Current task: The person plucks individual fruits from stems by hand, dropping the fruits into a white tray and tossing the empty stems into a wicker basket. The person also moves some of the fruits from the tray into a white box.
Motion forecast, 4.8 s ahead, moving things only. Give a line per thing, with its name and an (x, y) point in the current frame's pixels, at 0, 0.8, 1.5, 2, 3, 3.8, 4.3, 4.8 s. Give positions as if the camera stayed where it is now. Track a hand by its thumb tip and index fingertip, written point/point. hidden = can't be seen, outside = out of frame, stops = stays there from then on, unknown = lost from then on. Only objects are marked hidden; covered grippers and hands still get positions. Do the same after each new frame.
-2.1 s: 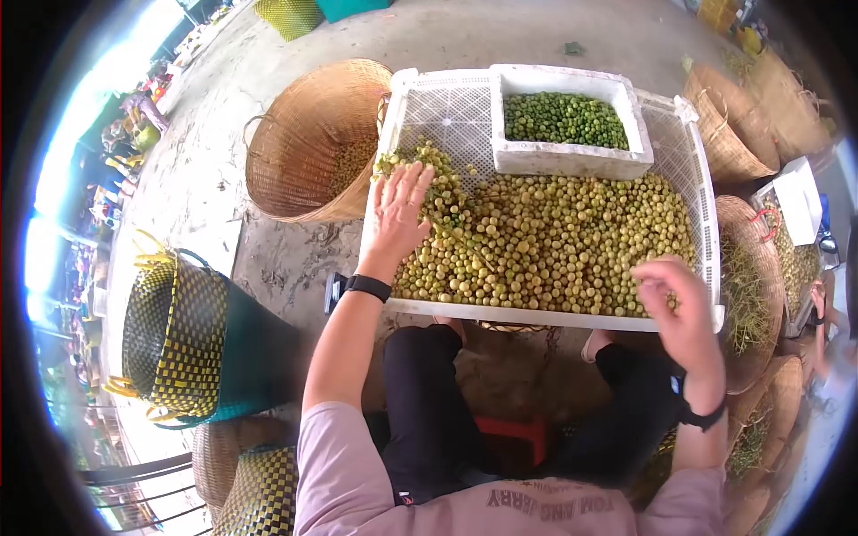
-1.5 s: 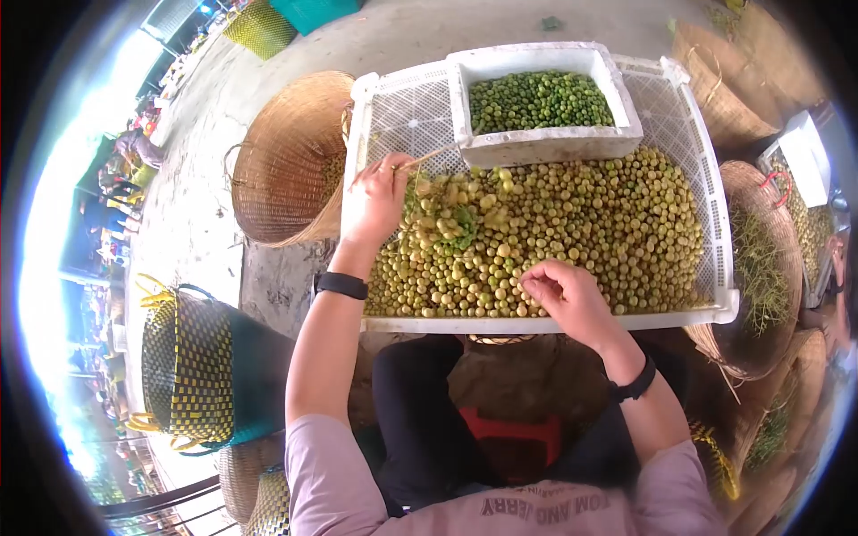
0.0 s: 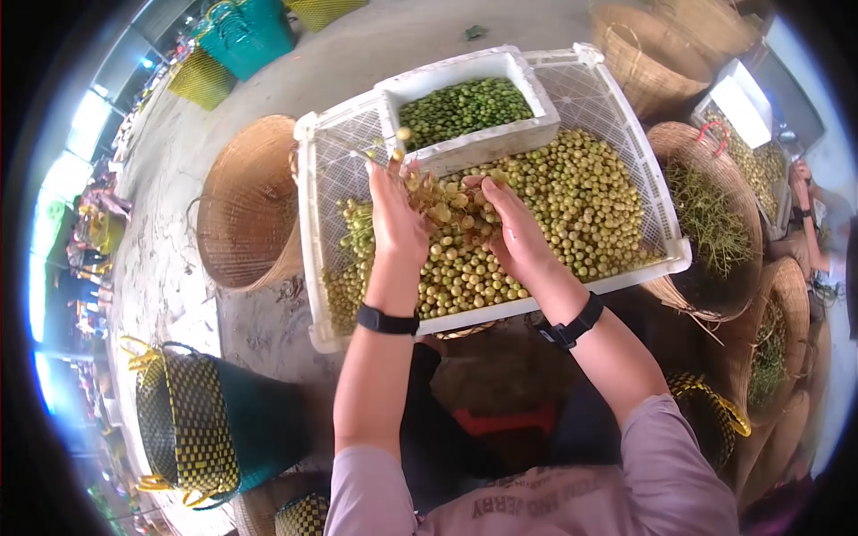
long-stemmed branch of yellow-green fruit: (432, 192) (418, 192) (420, 193) (437, 190) (461, 195) (482, 205) stops
left hand: (379, 161)/(403, 156) (403, 182)/(414, 164) (413, 176)/(424, 157) (433, 168)/(450, 155) (454, 177)/(466, 182) (483, 184)/(495, 194) (472, 183)/(487, 190) (475, 180)/(488, 188)
right hand: (489, 184)/(466, 184) (471, 246)/(474, 240) (481, 226)/(477, 228) (507, 218)/(501, 214) (501, 203)/(497, 206) (517, 192)/(508, 206) (545, 182)/(538, 181) (534, 189)/(522, 199)

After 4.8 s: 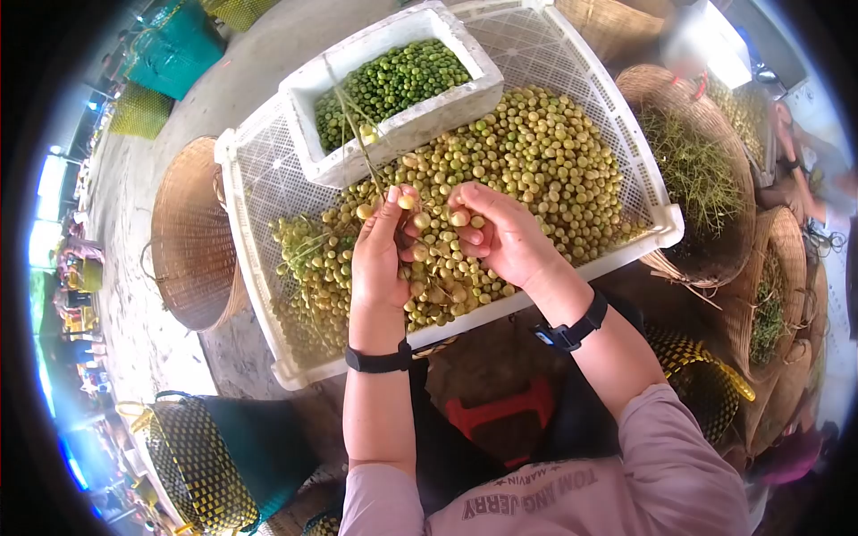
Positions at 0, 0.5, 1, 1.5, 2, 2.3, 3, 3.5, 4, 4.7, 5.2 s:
long-stemmed branch of yellow-green fruit: (399, 228) (385, 228) (411, 232) (396, 221) (378, 219) (369, 219) (391, 221) (409, 227) (347, 284) (232, 350) (230, 347)
left hand: (390, 190)/(412, 194) (371, 189)/(390, 188) (391, 195)/(407, 189) (378, 189)/(392, 196) (358, 192)/(377, 195) (351, 191)/(368, 185) (393, 191)/(408, 191) (412, 196)/(434, 205) (328, 273)/(357, 285) (216, 331)/(230, 335) unknown
right hand: (471, 188)/(457, 202) (454, 205)/(443, 218) (441, 216)/(434, 223) (479, 186)/(477, 175) (451, 212)/(438, 211) (463, 194)/(450, 200) (464, 183)/(450, 197) (487, 173)/(469, 173) (393, 241)/(389, 242) (349, 269)/(341, 254) (307, 234)/(313, 221)

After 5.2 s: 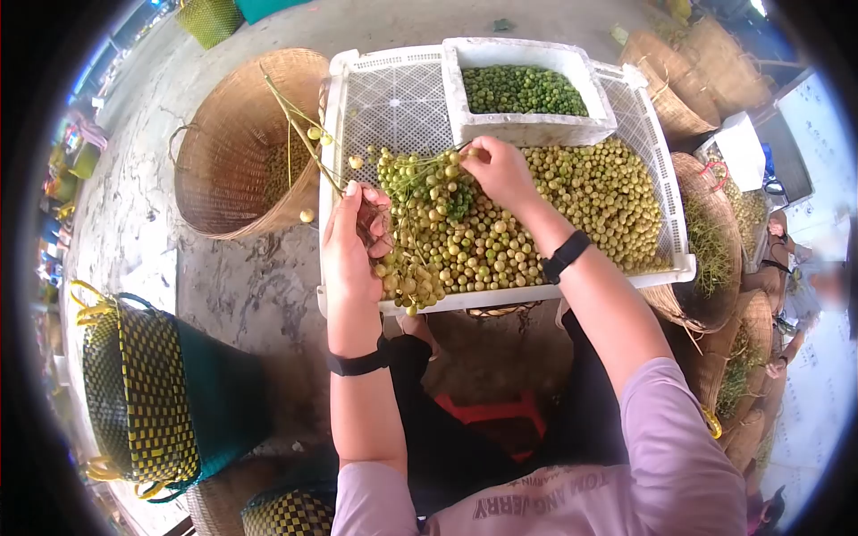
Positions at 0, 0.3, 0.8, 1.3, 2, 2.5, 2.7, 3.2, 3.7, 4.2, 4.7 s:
long-stemmed branch of yellow-green fruit: (368, 213) (365, 213) (394, 210) (420, 235) (635, 260) (565, 230) (528, 225) (532, 252) (590, 253) (562, 220) (543, 216)
right hand: (466, 160)/(470, 154) (478, 140)/(478, 145) (525, 148)/(506, 155) (476, 202)/(465, 195) (689, 226)/(651, 218) (629, 202)/(630, 186) (598, 206)/(599, 185) (600, 205)/(598, 189) (603, 218)/(582, 223) (599, 204)/(583, 203) (573, 212)/(569, 204)

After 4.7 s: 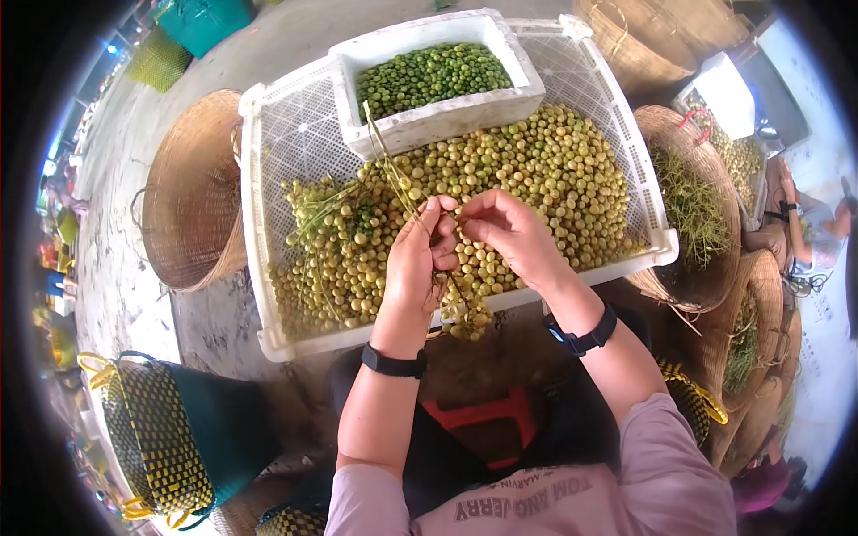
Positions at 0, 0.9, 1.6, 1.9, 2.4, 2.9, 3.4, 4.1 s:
long-stemmed branch of yellow-green fruit: (429, 239) (456, 224) (465, 229) (481, 247) (468, 241) (474, 247) (469, 230) (391, 192)
left hand: (430, 202)/(449, 202) (465, 203)/(481, 223) (476, 209)/(492, 234) (477, 208)/(492, 233) (462, 201)/(479, 230) (478, 207)/(495, 234) (446, 190)/(469, 214) (355, 172)/(391, 154)
right hand: (469, 224)/(466, 214) (482, 185)/(480, 178) (471, 193)/(472, 178) (484, 182)/(481, 170) (498, 186)/(494, 179) (487, 177)/(484, 173) (532, 156)/(516, 153) (463, 224)/(461, 215)

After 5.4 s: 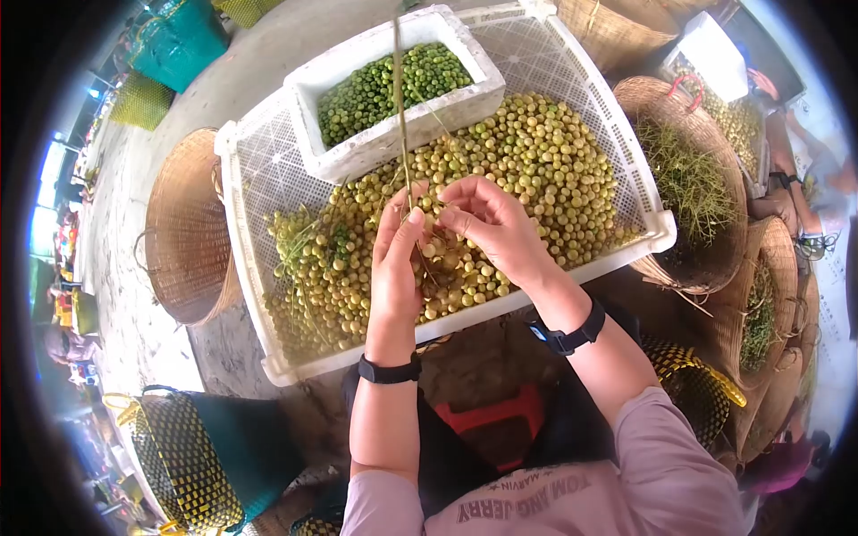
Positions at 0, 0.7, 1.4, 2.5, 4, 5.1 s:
long-stemmed branch of yellow-green fruit: (418, 221) (394, 229) (386, 232) (387, 231) (393, 222) (366, 228)
left hand: (415, 211)/(420, 197) (378, 208)/(396, 203) (367, 212)/(376, 204) (384, 217)/(395, 215) (374, 214)/(385, 211) (357, 210)/(370, 204)
right hand: (445, 213)/(442, 200) (420, 225)/(419, 226) (438, 199)/(434, 201) (430, 213)/(415, 224) (434, 207)/(427, 206) (466, 174)/(454, 175)

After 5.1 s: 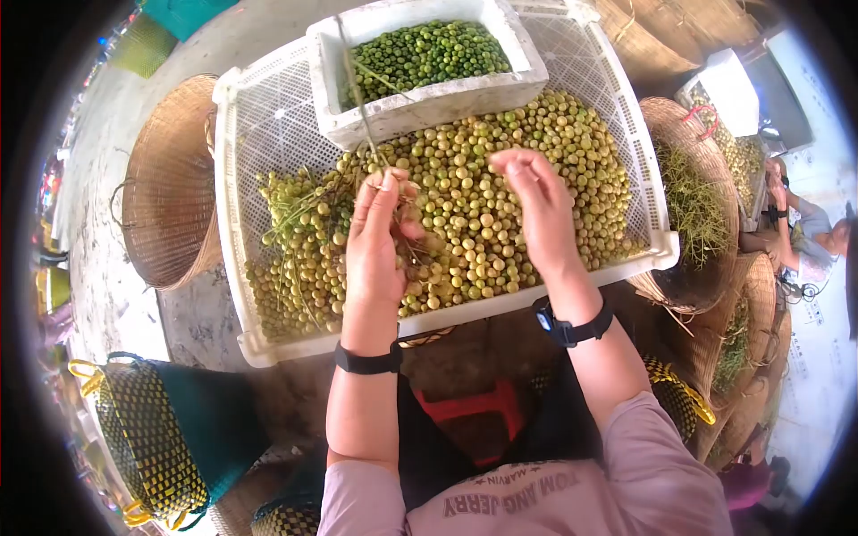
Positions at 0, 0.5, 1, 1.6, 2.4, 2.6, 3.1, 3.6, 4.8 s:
long-stemmed branch of yellow-green fruit: (394, 204) (412, 205) (357, 207) (340, 208) (344, 209) (336, 206) (346, 207) (370, 209) (439, 230)
left hand: (387, 181)/(402, 176) (411, 187)/(420, 183) (343, 185)/(355, 175) (321, 187)/(340, 177) (323, 186)/(343, 175) (315, 185)/(335, 176) (326, 183)/(345, 175) (356, 184)/(377, 178) (455, 200)/(473, 214)
right hand: (515, 163)/(496, 162) (443, 214)/(445, 207) (490, 203)/(485, 195) (484, 173)/(490, 177) (479, 192)/(478, 186) (507, 197)/(502, 202) (492, 164)/(490, 164) (484, 167)/(487, 169) (496, 175)/(495, 178)

